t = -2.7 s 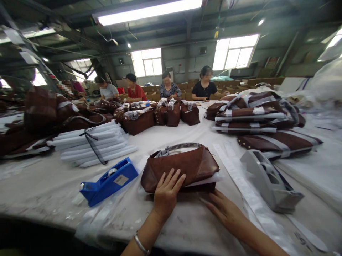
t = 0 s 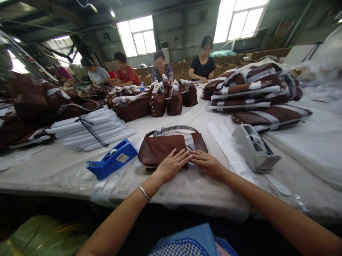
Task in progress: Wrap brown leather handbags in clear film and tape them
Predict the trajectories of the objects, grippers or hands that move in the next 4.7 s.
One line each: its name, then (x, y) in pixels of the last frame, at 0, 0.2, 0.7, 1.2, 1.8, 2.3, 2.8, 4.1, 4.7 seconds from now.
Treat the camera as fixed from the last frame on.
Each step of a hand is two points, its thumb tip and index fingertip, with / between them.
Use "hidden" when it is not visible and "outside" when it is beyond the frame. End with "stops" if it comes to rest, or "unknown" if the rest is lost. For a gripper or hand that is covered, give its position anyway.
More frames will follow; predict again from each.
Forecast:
left hand: (179, 163)/(193, 157) (178, 164)/(192, 158) (178, 165)/(192, 158) (178, 165)/(192, 158) (178, 165)/(193, 159) (178, 165)/(193, 159) (182, 168)/(194, 160) (182, 168)/(193, 160) (186, 168)/(195, 150)
right hand: (198, 163)/(188, 159) (202, 166)/(193, 161) (194, 178)/(193, 177) (207, 197)/(201, 195) (209, 193)/(199, 189) (209, 200)/(199, 197) (208, 167)/(199, 166) (190, 143)/(192, 143) (200, 139)/(201, 135)

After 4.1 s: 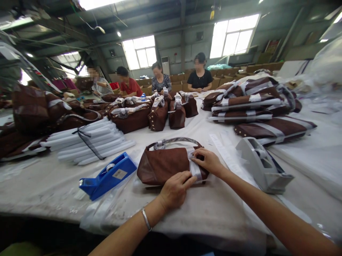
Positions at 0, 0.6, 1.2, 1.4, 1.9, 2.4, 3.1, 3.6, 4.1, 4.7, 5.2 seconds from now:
strip of clear film: (193, 164) (194, 165) (194, 164) (194, 165) (194, 164) (194, 165) (195, 167) (195, 165) (194, 165) (191, 161) (190, 157)
piece of clear tape: hidden hidden (269, 161) (279, 156) (288, 194) (269, 187) (191, 160) (191, 158) hidden hidden hidden
left hand: (185, 187)/(197, 178) (189, 187)/(198, 167) (187, 188)/(198, 166) (187, 188)/(198, 166) (186, 185)/(197, 166) (186, 186)/(197, 166) (188, 188)/(194, 168) (189, 190)/(195, 169) (185, 188)/(194, 175) (148, 187)/(159, 176) (149, 186)/(156, 175)
right hand: (193, 158)/(194, 158) (203, 154)/(203, 150) (270, 163)/(268, 166) (285, 161)/(282, 162) (290, 191)/(285, 192) (285, 190)/(267, 187) (193, 160)/(196, 159) (191, 152)/(194, 146) (181, 159)/(178, 149) (186, 177)/(184, 178) (182, 184)/(185, 181)

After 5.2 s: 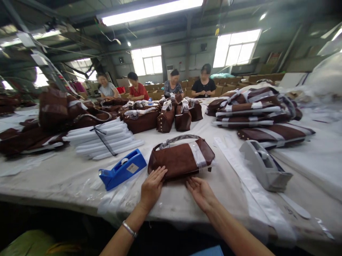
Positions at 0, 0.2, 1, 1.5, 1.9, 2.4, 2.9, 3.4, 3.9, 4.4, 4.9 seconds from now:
brown leather handbag: (181, 159) (179, 156) (178, 155) (178, 155) (177, 152) (170, 134) (188, 136) (202, 163) (201, 164) stops
strip of clear film: (198, 154) (196, 152) (197, 150) (198, 148) (194, 143) (180, 120) (204, 126) (220, 154) (227, 170) stops
strip of clear film: hidden hidden hidden (237, 169) (235, 197) (186, 179) (186, 181) (183, 191) (180, 205) (184, 203) (185, 205)
right hand: (190, 178)/(193, 176) (180, 178)/(183, 170) unknown

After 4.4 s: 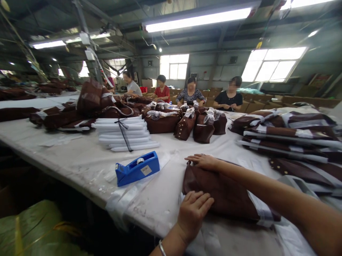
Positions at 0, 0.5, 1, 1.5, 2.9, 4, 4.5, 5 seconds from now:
strip of clear film: (261, 208) (262, 210) (258, 202) (261, 209) (258, 197) stops
strip of clear film: (202, 235) (204, 238) (214, 170) (214, 170) (208, 190) (205, 193) (207, 195) (209, 194)
left hand: (208, 206)/(214, 200) (208, 207)/(214, 201) (208, 205)/(215, 200) (208, 205)/(214, 200) (207, 209)/(210, 200) (198, 209)/(211, 197) (200, 209)/(211, 197) (199, 212)/(210, 203)
right hand: (197, 166)/(195, 170) (197, 166)/(194, 171) (202, 160)/(199, 159) (228, 167)/(220, 164) (217, 205)/(202, 190) outside/(212, 254) outside outside

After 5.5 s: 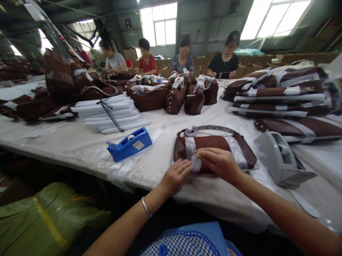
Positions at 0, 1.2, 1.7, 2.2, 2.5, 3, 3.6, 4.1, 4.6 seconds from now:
brown leather handbag: (214, 153) (214, 155) (212, 155) (204, 154) (203, 154) (202, 154) (208, 154) (213, 156) (213, 154)
piece of clear tape: hidden hidden hidden hidden (314, 152) (306, 198) (241, 171) (187, 152) (188, 147)
left hand: (187, 174)/(194, 167) (188, 162)/(190, 155) (190, 162)/(192, 153) (190, 161)/(192, 152) (190, 161)/(192, 152) (190, 161)/(192, 152) (189, 162)/(190, 151) (188, 162)/(183, 145) (188, 162)/(186, 144)
right hand: (200, 157)/(195, 156) (190, 146)/(191, 147) (220, 143)/(216, 137) unknown

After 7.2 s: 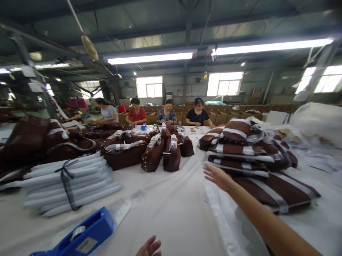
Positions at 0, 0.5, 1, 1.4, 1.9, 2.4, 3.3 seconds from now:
brown leather handbag: (172, 156) (176, 164) (181, 174) (173, 238) (175, 239) (177, 235) (178, 233)

